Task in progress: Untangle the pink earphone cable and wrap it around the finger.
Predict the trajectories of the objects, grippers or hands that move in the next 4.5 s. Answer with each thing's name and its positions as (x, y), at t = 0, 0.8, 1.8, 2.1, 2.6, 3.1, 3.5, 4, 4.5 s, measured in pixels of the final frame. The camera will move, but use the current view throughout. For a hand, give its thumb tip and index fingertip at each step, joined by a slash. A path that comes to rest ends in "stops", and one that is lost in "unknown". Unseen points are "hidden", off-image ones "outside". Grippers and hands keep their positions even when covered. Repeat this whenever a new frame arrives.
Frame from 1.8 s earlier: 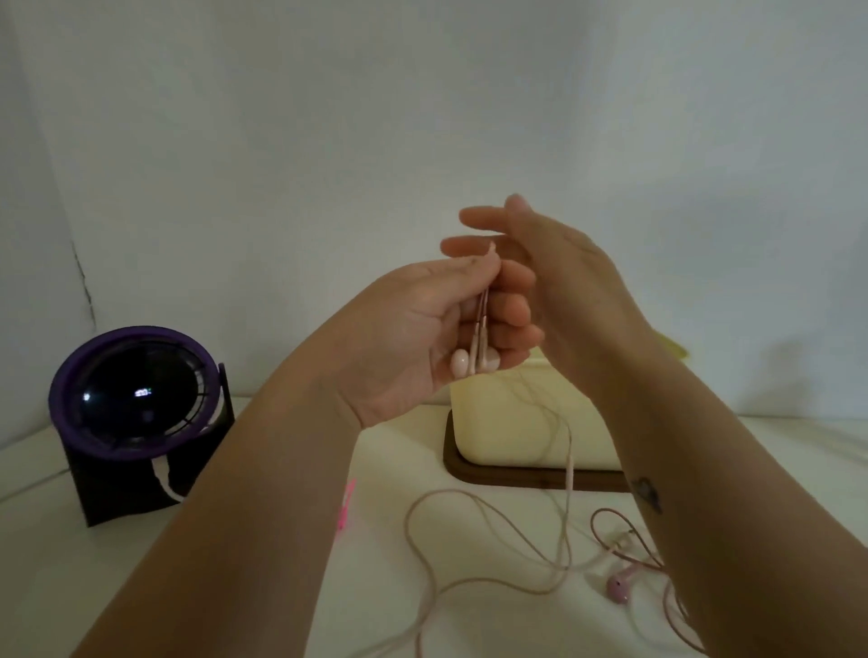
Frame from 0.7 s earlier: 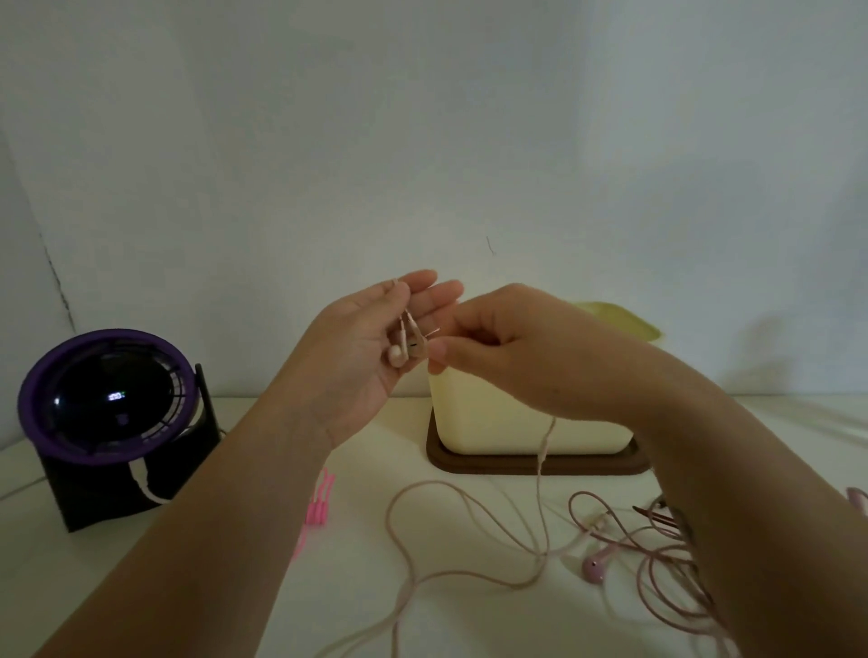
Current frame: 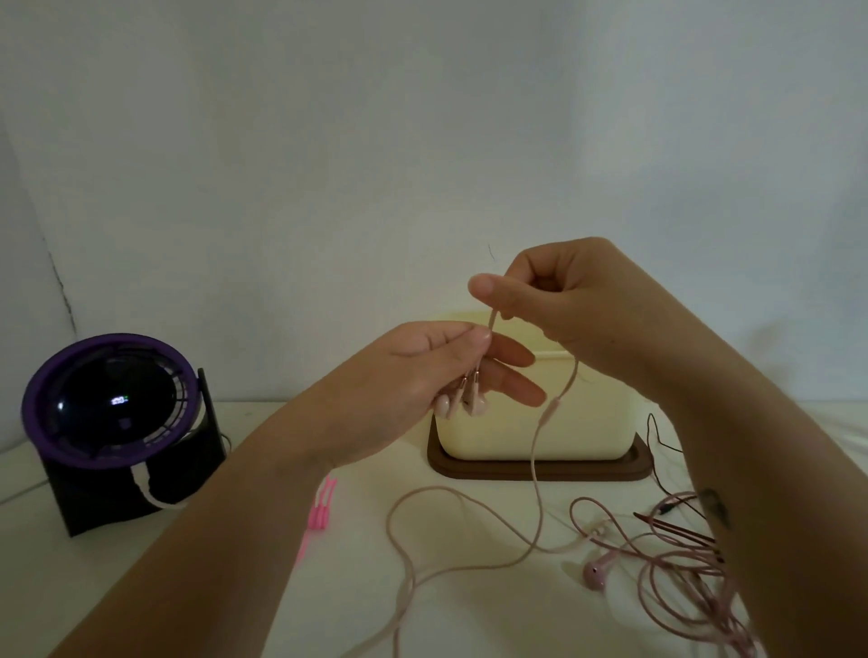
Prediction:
pale pink earphones: (472, 377) (403, 323) (450, 373) (444, 380) (445, 353) (437, 361) (411, 304) (414, 328) (423, 348)
left hand: (494, 323)/(529, 365) (381, 259)/(425, 248) (470, 330)/(511, 385) (475, 357)/(515, 363) (462, 377)/(502, 328) (473, 321)/(522, 326) (412, 251)/(472, 233) (419, 287)/(457, 286) (448, 293)/(494, 320)
right hand: (467, 277)/(500, 320) (416, 360)/(406, 395) (458, 268)/(482, 320) (440, 288)/(467, 321) (472, 286)/(462, 284) (470, 284)/(470, 280) (429, 315)/(428, 348) (445, 295)/(450, 341) (473, 274)/(488, 314)

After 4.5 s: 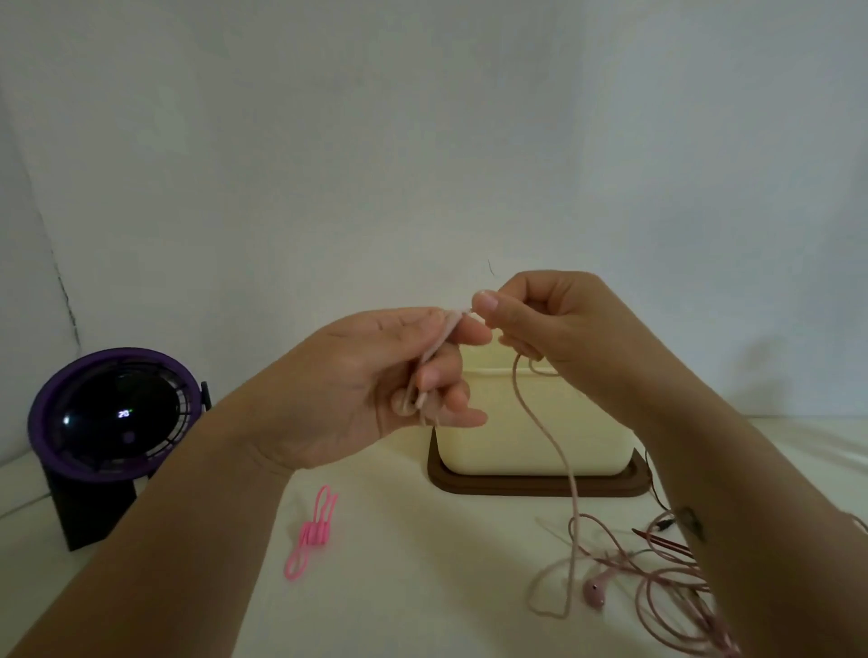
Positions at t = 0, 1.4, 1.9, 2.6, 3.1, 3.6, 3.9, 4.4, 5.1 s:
pale pink earphones: (426, 366) (415, 318) (423, 370) (412, 327) (433, 394) (440, 380) (444, 375) (453, 354) (464, 361)
left hand: (450, 313)/(495, 340) (404, 264)/(463, 258) (437, 318)/(469, 351) (394, 272)/(441, 272) (449, 323)/(472, 399) (446, 323)/(464, 358) (439, 315)/(452, 353) (445, 295)/(456, 348) (442, 324)/(464, 350)
right hand: (475, 296)/(489, 333) (444, 360)/(428, 385) (456, 313)/(453, 354) (427, 379)/(422, 406) (452, 362)/(468, 401) (453, 336)/(432, 358) (455, 386)/(454, 383) (463, 359)/(469, 358) (468, 354)/(471, 355)

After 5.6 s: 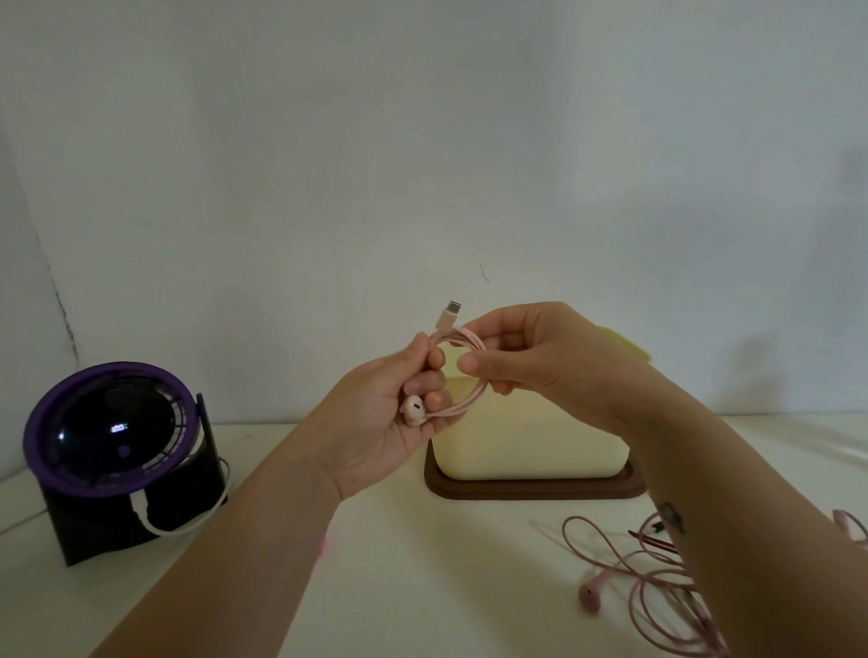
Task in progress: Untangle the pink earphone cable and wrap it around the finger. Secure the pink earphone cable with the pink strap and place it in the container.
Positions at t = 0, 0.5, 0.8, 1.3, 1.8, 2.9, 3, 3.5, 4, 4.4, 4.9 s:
pale pink earphones: (449, 373) (456, 383) (452, 367) (437, 364) (337, 459) (296, 511) (296, 510) (293, 432) (441, 297) (481, 330) (444, 338)
bright pink cable strap: hidden hidden hidden hidden hidden (331, 524) (337, 521) (355, 440) (496, 313) (509, 343) (501, 335)
left hand: (427, 330)/(442, 359) (454, 341)/(462, 394) (451, 336)/(445, 386) (420, 365)/(419, 366) (354, 462)/(341, 507) (297, 515)/(303, 542) (294, 516)/(305, 544) (294, 425)/(331, 450) (449, 289)/(484, 316) (487, 329)/(497, 359) (451, 330)/(462, 374)
right hand: (456, 370)/(446, 351) (444, 349)/(441, 338) (451, 332)/(446, 337) (440, 335)/(436, 344) (343, 429)/(338, 433) (324, 527)/(323, 532) (332, 525)/(327, 533) (345, 454)/(339, 454) (470, 334)/(466, 323) (478, 360)/(494, 361) (530, 319)/(530, 326)

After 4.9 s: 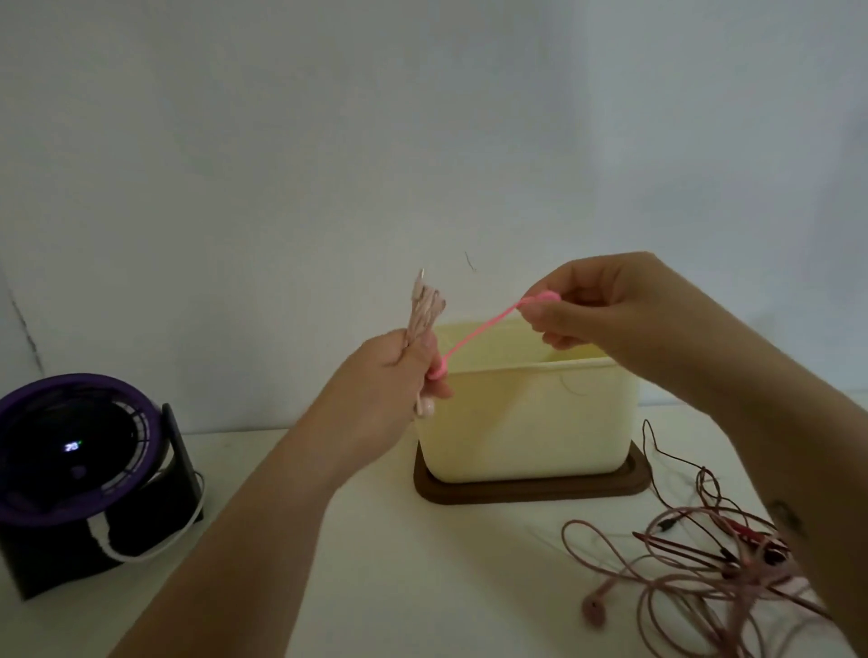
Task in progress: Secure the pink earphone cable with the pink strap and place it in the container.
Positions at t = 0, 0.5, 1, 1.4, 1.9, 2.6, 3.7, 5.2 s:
pale pink earphones: (423, 332) (468, 406) (466, 436) (466, 427) (471, 344) (533, 363) (554, 398) (470, 327)
bright pink cable strap: (484, 327) (475, 442) (481, 454) (493, 451) (469, 375) (504, 352) (517, 374) (456, 340)
left hand: (430, 324)/(445, 371) (469, 415)/(460, 450) (487, 437)/(472, 470) (484, 407)/(470, 448) (454, 326)/(460, 382) (506, 331)/(499, 385) (529, 365)/(531, 403) (454, 322)/(483, 337)
right hand: (517, 307)/(517, 315) (441, 393)/(444, 394) (453, 422)/(458, 423) (471, 419)/(474, 416) (470, 342)/(445, 365) (514, 393)/(491, 378) (517, 360)/(520, 346) (473, 344)/(445, 326)

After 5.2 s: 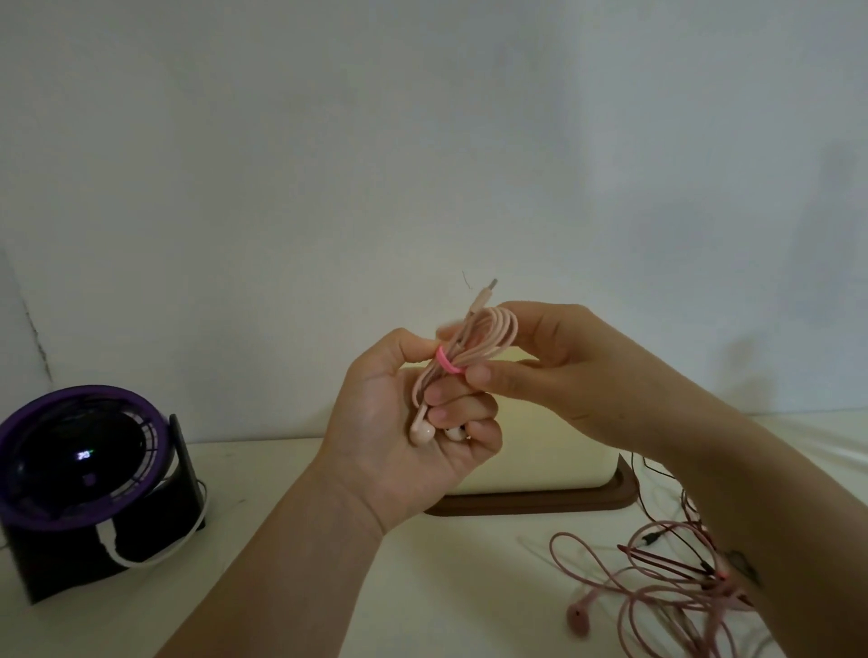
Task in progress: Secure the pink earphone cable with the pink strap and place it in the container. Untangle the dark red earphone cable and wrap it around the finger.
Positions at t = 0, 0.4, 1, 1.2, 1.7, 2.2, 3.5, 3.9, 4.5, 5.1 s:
pale pink earphones: (461, 350) (474, 347) (447, 325) (452, 328) (469, 337) (461, 346) (489, 360) (501, 373) (523, 322) hidden
bright pink cable strap: (448, 362) (463, 353) (476, 346) (477, 348) (487, 355) (479, 358) (501, 380) (502, 374) (526, 327) hidden
left hand: (446, 345)/(472, 361) (460, 329)/(487, 353) (459, 313)/(476, 333) (467, 318)/(485, 341) (482, 352)/(497, 336) (482, 356)/(494, 348) (478, 367)/(484, 359) (476, 369)/(495, 379) (471, 416)/(467, 364) (472, 427)/(468, 372)
right hand: (462, 367)/(438, 349) (470, 363)/(459, 352) (481, 356)/(492, 351) (474, 359)/(486, 347) (492, 338)/(477, 355) (475, 362)/(462, 355) (498, 375)/(487, 366) (494, 399)/(493, 377) (548, 326)/(546, 322) (538, 368)/(528, 371)

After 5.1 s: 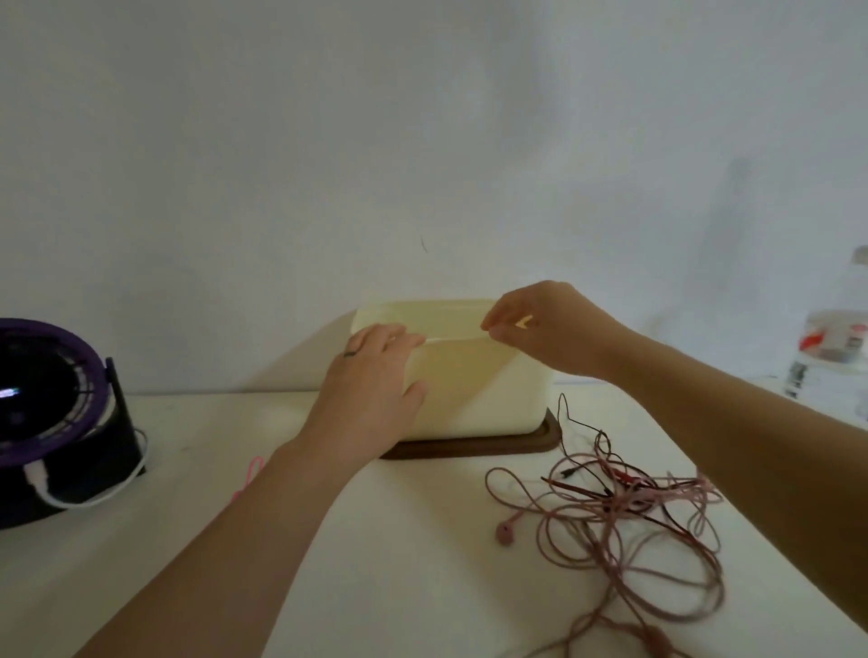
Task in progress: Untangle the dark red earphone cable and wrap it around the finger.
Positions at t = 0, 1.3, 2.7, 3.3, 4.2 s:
dark red earphones: (618, 486) (680, 391) (611, 294) (571, 298) (494, 229)
dusty rose earphones: (624, 543) (503, 513) outside stops
left hand: (425, 375)/(423, 326) (455, 498)/(473, 463) (634, 145)/(639, 184) (507, 298)/(494, 310) (534, 271)/(530, 282)
right hand: (488, 324)/(479, 327) (658, 232)/(641, 226) (460, 372)/(462, 363) (600, 264)/(616, 289) (457, 106)/(428, 173)

